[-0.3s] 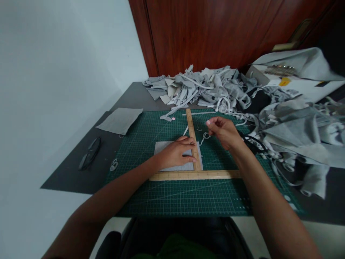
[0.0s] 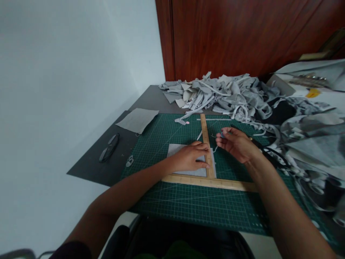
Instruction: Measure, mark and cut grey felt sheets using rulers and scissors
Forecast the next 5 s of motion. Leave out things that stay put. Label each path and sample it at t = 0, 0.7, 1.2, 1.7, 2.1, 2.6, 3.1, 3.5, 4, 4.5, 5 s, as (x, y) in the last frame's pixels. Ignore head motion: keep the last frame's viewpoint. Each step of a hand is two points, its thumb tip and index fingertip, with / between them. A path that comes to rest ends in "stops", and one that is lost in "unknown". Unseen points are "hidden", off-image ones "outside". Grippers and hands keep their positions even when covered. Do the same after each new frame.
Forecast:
grey felt sheet: (190, 160) (190, 160) (190, 160) (190, 161) (183, 158) (183, 169) (187, 173) (182, 193) (184, 196) stops
wooden ruler: (206, 142) (205, 142) (206, 142) (211, 134) (214, 134) stops
wooden ruler: (212, 183) (212, 183) (212, 183) (212, 183) (209, 169) (219, 164) (219, 163) (211, 172) (206, 169) stops
light blue tailor's chalk: (222, 135) (213, 147) (219, 143) (221, 138) hidden hidden hidden hidden hidden hidden hidden
left hand: (209, 168)/(213, 159) (200, 150)/(200, 147) (201, 153)/(198, 149) (200, 151)/(197, 148) (186, 141)/(184, 142) (179, 151)/(179, 143) (185, 146)/(184, 148) (181, 160)/(176, 160) (185, 168)/(187, 159) (182, 171)/(185, 161) (190, 172)/(189, 160)
right hand: (219, 130)/(223, 133) (202, 153)/(208, 149) (208, 150)/(211, 142) (217, 145)/(218, 136) (199, 177)/(200, 163) (208, 164)/(212, 162) (206, 161)/(208, 162) (198, 178)/(201, 171) (191, 172)/(199, 165) (210, 174)/(213, 171) (204, 168)/(204, 163)

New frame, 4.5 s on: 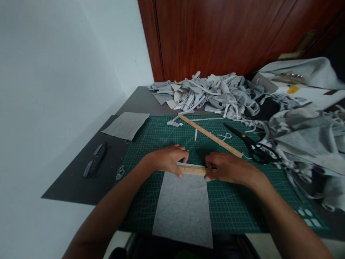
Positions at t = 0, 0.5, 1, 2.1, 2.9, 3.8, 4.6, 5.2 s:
light blue tailor's chalk: hidden hidden hidden (213, 166) (213, 166) (195, 154) (193, 159) (193, 160)
left hand: (180, 177)/(182, 166) (189, 177)/(186, 164) (188, 182)/(192, 171) (215, 203)/(200, 183) (218, 208)/(199, 182) (219, 208)/(199, 183) (223, 209)/(199, 184) (222, 210)/(199, 183)
right hand: (209, 177)/(212, 174) (202, 172)/(202, 166) (202, 177)/(200, 173) (211, 178)/(213, 177) (209, 178)/(211, 175) (192, 152)/(193, 154) (192, 160)/(189, 160) (194, 159)/(191, 160)

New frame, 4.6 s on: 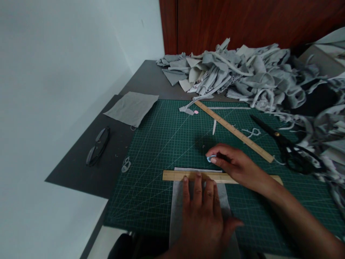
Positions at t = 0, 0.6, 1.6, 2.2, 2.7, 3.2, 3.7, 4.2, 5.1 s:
light blue tailor's chalk: (211, 158) (210, 158) (209, 169) (206, 170) (206, 170) (206, 170) (205, 172) (205, 171) hidden
right hand: (210, 159)/(206, 158) (212, 157)/(207, 158) (212, 169)/(209, 174) (211, 172)/(204, 176) (210, 170)/(204, 174) (209, 169)/(204, 174) (211, 173)/(204, 177) (213, 174)/(205, 178) (219, 178)/(210, 183)

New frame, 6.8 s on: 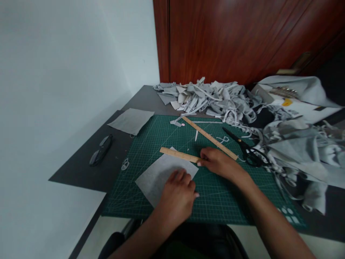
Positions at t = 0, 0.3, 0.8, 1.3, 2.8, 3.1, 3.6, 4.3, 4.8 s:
grey felt sheet: (166, 179) (163, 172) (162, 170) (162, 170) (162, 170) (165, 174) (163, 181) (154, 182) (156, 182)
wooden ruler: (198, 160) (197, 156) (206, 167) stops
black tailor's scissors: (245, 147) (245, 147) (245, 145) (244, 144) (238, 135) (224, 129) (192, 146) (208, 236) outside
left hand: (198, 194)/(194, 191) (185, 178)/(190, 170) (188, 180)/(187, 180) (187, 175)/(188, 178) (185, 178)/(187, 181) (188, 184)/(188, 188) (185, 186)/(192, 171) (178, 191)/(183, 168) (183, 193)/(184, 165)
right hand: (200, 162)/(205, 163) (196, 155)/(199, 156) (248, 150)/(243, 143) (243, 152)/(240, 143) (233, 127)/(239, 133) (219, 132)/(226, 133) (192, 159)/(196, 153) outside/(204, 228) outside

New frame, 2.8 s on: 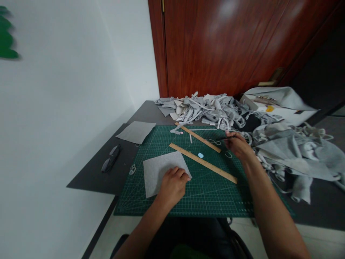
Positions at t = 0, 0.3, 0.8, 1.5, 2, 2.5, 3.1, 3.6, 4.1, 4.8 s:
grey felt sheet: (165, 173) (168, 177) (167, 183) (158, 184) (160, 184) stops
black tailor's scissors: (229, 138) (214, 134) (189, 148) (206, 222) outside outside outside outside outside (205, 258)
left hand: (186, 179)/(188, 182) (189, 185)/(189, 188) (186, 186)/(192, 172) (180, 191)/(183, 171) (185, 193)/(184, 167) (185, 201)/(183, 167) (186, 202)/(183, 165) (185, 194)/(181, 166) (179, 185)/(182, 166) (179, 186)/(182, 167)
right hand: (224, 132)/(230, 137) (210, 136)/(217, 137) (190, 159)/(193, 155) (227, 253)/(203, 219) outside unknown

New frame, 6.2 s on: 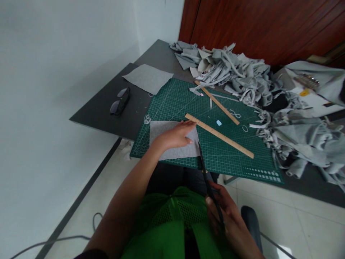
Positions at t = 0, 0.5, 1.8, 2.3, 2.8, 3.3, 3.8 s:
grey felt sheet: (174, 140) (174, 140) (176, 151) stops
left hand: (190, 142)/(197, 123) (190, 142)/(197, 123) (192, 150)/(191, 137) stops

